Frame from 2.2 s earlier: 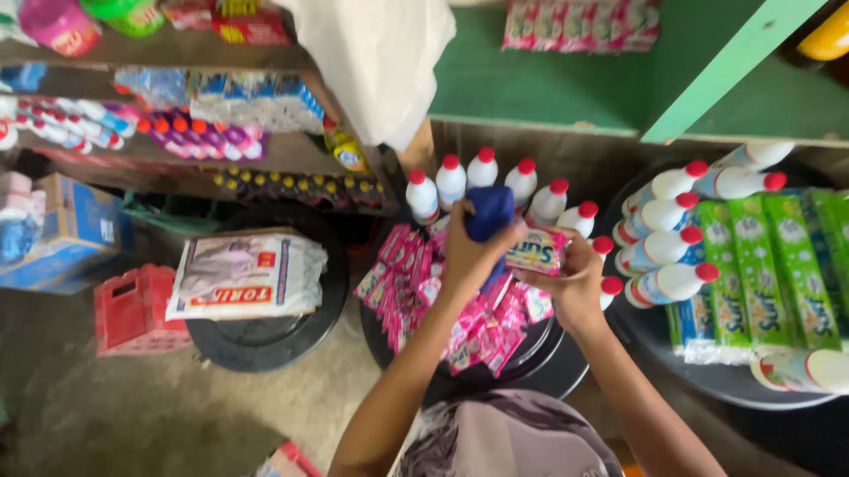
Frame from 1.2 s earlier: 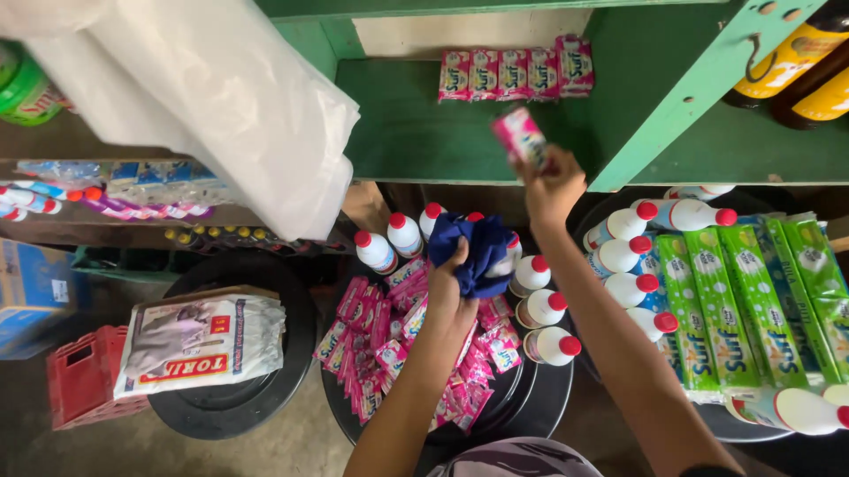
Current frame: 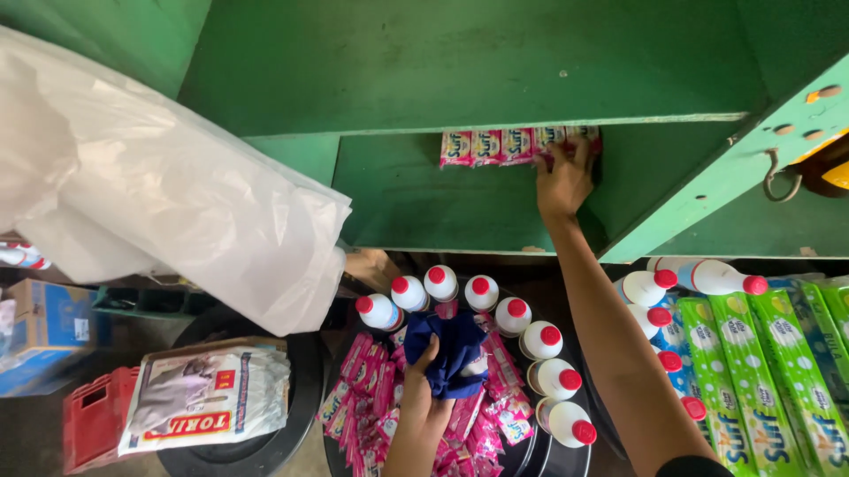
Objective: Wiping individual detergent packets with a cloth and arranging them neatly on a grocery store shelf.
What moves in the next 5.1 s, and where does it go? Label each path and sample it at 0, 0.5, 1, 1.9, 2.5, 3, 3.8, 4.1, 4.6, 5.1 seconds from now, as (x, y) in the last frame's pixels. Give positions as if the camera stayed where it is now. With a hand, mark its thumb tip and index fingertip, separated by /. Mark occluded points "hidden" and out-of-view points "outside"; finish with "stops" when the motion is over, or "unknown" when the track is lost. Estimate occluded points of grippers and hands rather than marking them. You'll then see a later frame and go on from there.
dark blue cloth: (448, 352) (423, 390) outside (349, 464) (309, 451) (312, 420) (343, 298) (350, 308) (354, 316) (360, 332)
pink Surf detergent packet: (550, 140) (522, 121) stops
pink Surf detergent packet: hidden hidden (414, 436) (390, 446) (368, 455) (338, 465) (484, 203) (484, 137) (482, 127) (459, 128)
left hand: (431, 341)/(441, 336) (407, 379)/(425, 371) outside outside/(361, 443) (333, 453)/(315, 453) (338, 418)/(322, 403) (301, 296)/(335, 288) (314, 299)/(342, 290) (329, 311)/(347, 300) (338, 337)/(348, 325)
right hand: (537, 159)/(548, 148) (548, 185)/(548, 159) (430, 427)/(416, 422) (362, 469)/(367, 437) outside/(361, 424) outside/(355, 424) (479, 216)/(509, 211) (473, 143)/(505, 143) (468, 135)/(517, 123) (481, 140)/(485, 128)

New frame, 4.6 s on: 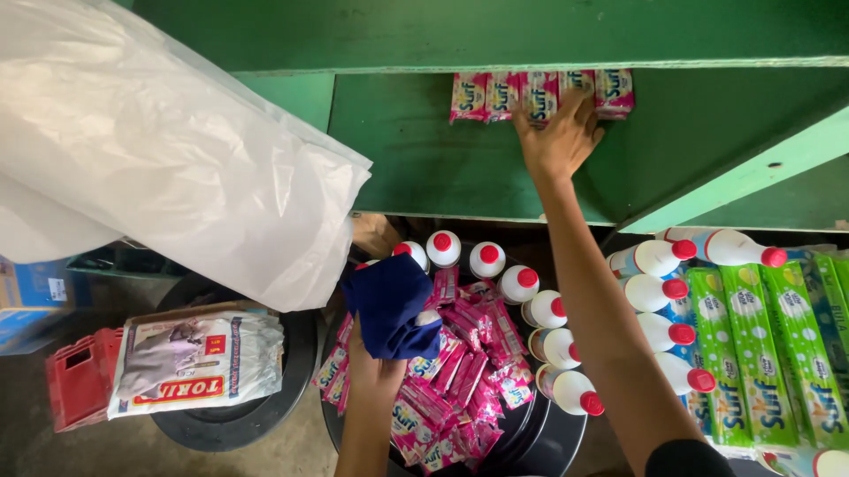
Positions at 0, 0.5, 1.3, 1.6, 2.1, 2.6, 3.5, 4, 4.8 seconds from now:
dark blue cloth: (394, 307) (397, 321) (404, 342) (401, 379) (380, 427) (384, 468) outside outside (421, 476)
pink Surf detergent packet: (540, 98) (518, 99) (518, 99) hidden hidden hidden hidden hidden hidden
left hand: (366, 302)/(385, 290) (375, 327)/(383, 314) (387, 336)/(385, 323) (429, 389)/(358, 355) (376, 443)/(354, 408) outside/(358, 442) outside/(360, 475) outside outside
right hand: (518, 105)/(577, 93) (531, 111)/(537, 97) (476, 260)/(486, 220) (426, 358)/(426, 346) (434, 384)/(428, 390) (424, 397)/(418, 404) (433, 420)/(445, 404) outside/(420, 465) (450, 443)/(447, 436)

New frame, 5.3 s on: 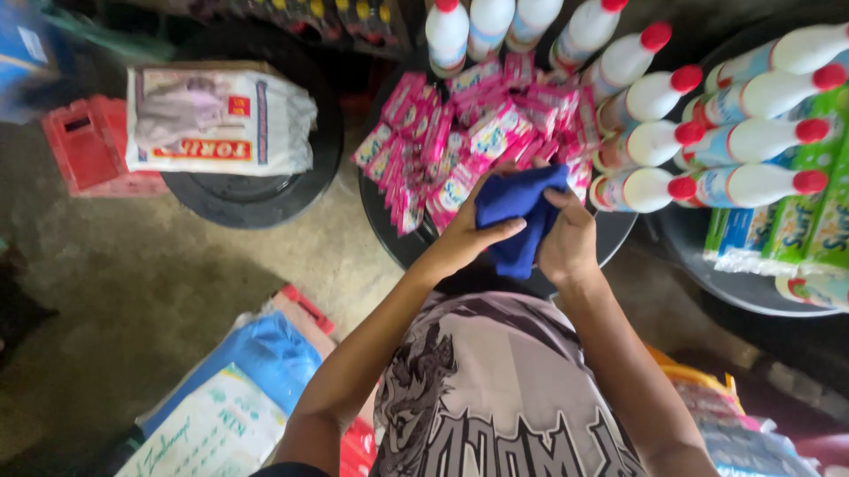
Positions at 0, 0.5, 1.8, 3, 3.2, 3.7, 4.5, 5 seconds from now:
dark blue cloth: (519, 212) (470, 184) (469, 191) (539, 124) (569, 149) (523, 115) (534, 154) (548, 75)
pink Surf detergent packet: hidden (537, 159) (543, 159) (559, 172) (580, 178) (561, 137) (574, 125) (570, 108)
left hand: (529, 230)/(516, 167) (484, 210)/(465, 198) (469, 193)/(459, 179) (539, 151)/(547, 118) (568, 179)/(586, 146) (549, 130)/(518, 83) (550, 104)/(554, 111) (577, 77)/(563, 45)
right hand: (550, 186)/(533, 169) (537, 252)/(507, 216) (521, 168)/(531, 170) (536, 197)/(622, 141) (551, 184)/(617, 152) (553, 181)/(554, 151) (587, 152)/(576, 127) (530, 153)/(595, 95)

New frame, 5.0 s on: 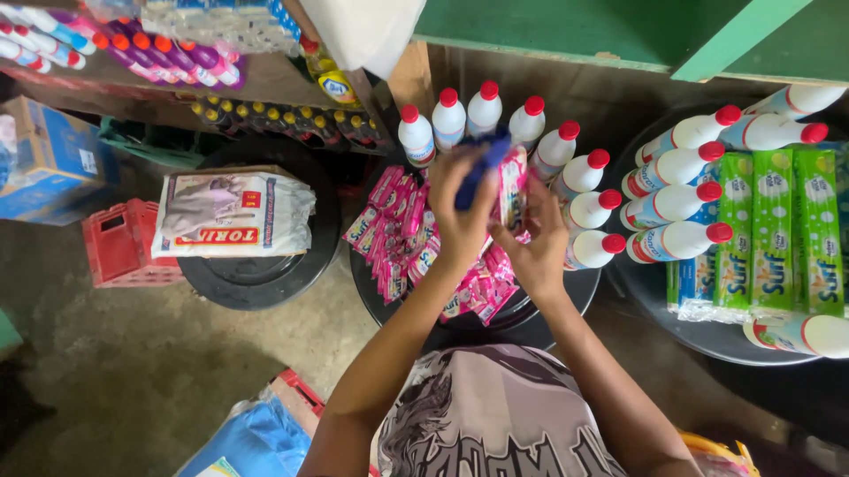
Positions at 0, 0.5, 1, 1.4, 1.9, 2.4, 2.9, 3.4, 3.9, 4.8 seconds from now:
dark blue cloth: (480, 170) (525, 157) (502, 139) (496, 94) outside outside (505, 65) (487, 205) hidden hidden
pink Surf detergent packet: (511, 189) outside outside outside outside outside stops
left hand: (500, 170)/(487, 150) (535, 155)/(531, 151) (502, 131)/(506, 138) (499, 86)/(499, 94) outside outside (516, 78)/(513, 59) (489, 228)/(499, 220) (389, 171)/(381, 74) (544, 271)/(550, 267)
right hand: (486, 225)/(527, 178) (593, 39)/(628, 16) outside outside outside outside (573, 131)/(577, 95) (524, 247)/(509, 223) (481, 179)/(403, 159) (640, 81)/(677, 119)

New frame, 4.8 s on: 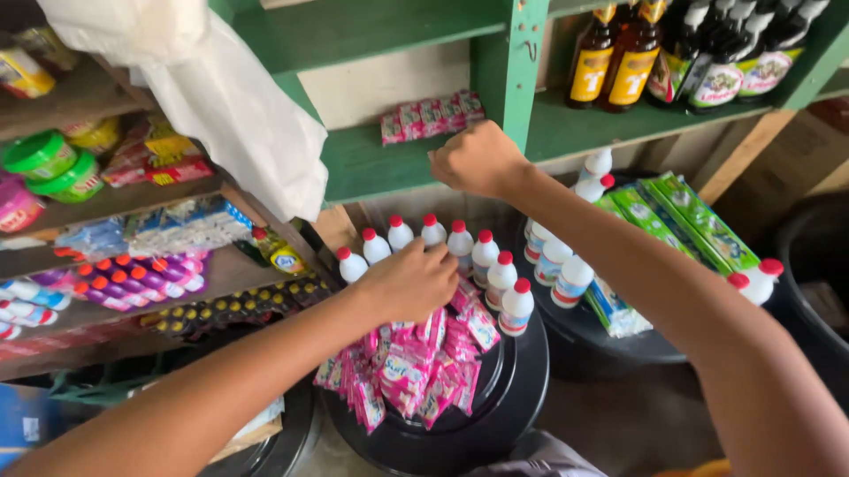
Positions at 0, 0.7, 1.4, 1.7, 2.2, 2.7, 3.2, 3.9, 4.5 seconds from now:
dark blue cloth: hidden hidden (351, 399) (331, 351) (413, 341) (350, 366) (369, 359) (358, 243) (398, 271)
pink Surf detergent packet: hidden hidden hidden hidden hidden (389, 392) (396, 370) (392, 295) (401, 256)
left hand: (439, 281)/(442, 277) (406, 267)/(403, 259) (353, 398)/(346, 391) (335, 346)/(330, 343) (418, 339)/(412, 334) (346, 358)/(341, 359) (366, 351)/(364, 353) (369, 251)/(356, 251) (419, 288)/(424, 260)
right hand: (431, 161)/(458, 171) (481, 337)/(469, 319) (383, 348)/(379, 299) (393, 318)/(378, 313) (428, 358)/(420, 356) (395, 391)/(406, 383) (398, 342)/(385, 357) (396, 267)/(379, 273) (421, 228)/(387, 240)

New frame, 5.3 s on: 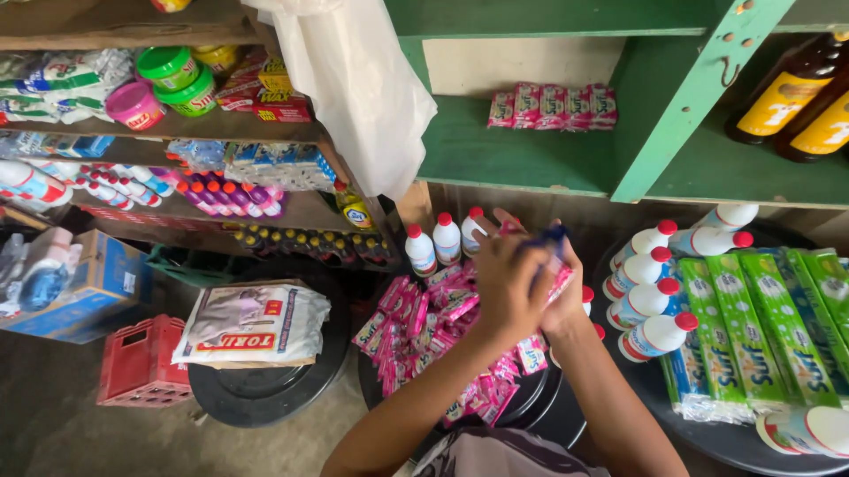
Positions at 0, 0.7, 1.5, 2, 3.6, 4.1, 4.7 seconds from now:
dark blue cloth: (544, 246) (488, 229) (483, 173) (462, 178) (522, 269) (475, 324) (408, 333)
pink Surf detergent packet: (557, 278) (512, 234) (499, 128) (501, 110) hidden hidden hidden
left hand: (553, 262)/(550, 261) (518, 234)/(498, 224) (498, 176)/(486, 166) (475, 172)/(465, 174) (533, 256)/(517, 255) (487, 309)/(469, 310) (415, 314)/(400, 317)
right hand: (562, 232)/(544, 243) (542, 208)/(522, 203) (506, 146)/(512, 143) (499, 117)/(514, 127) unknown

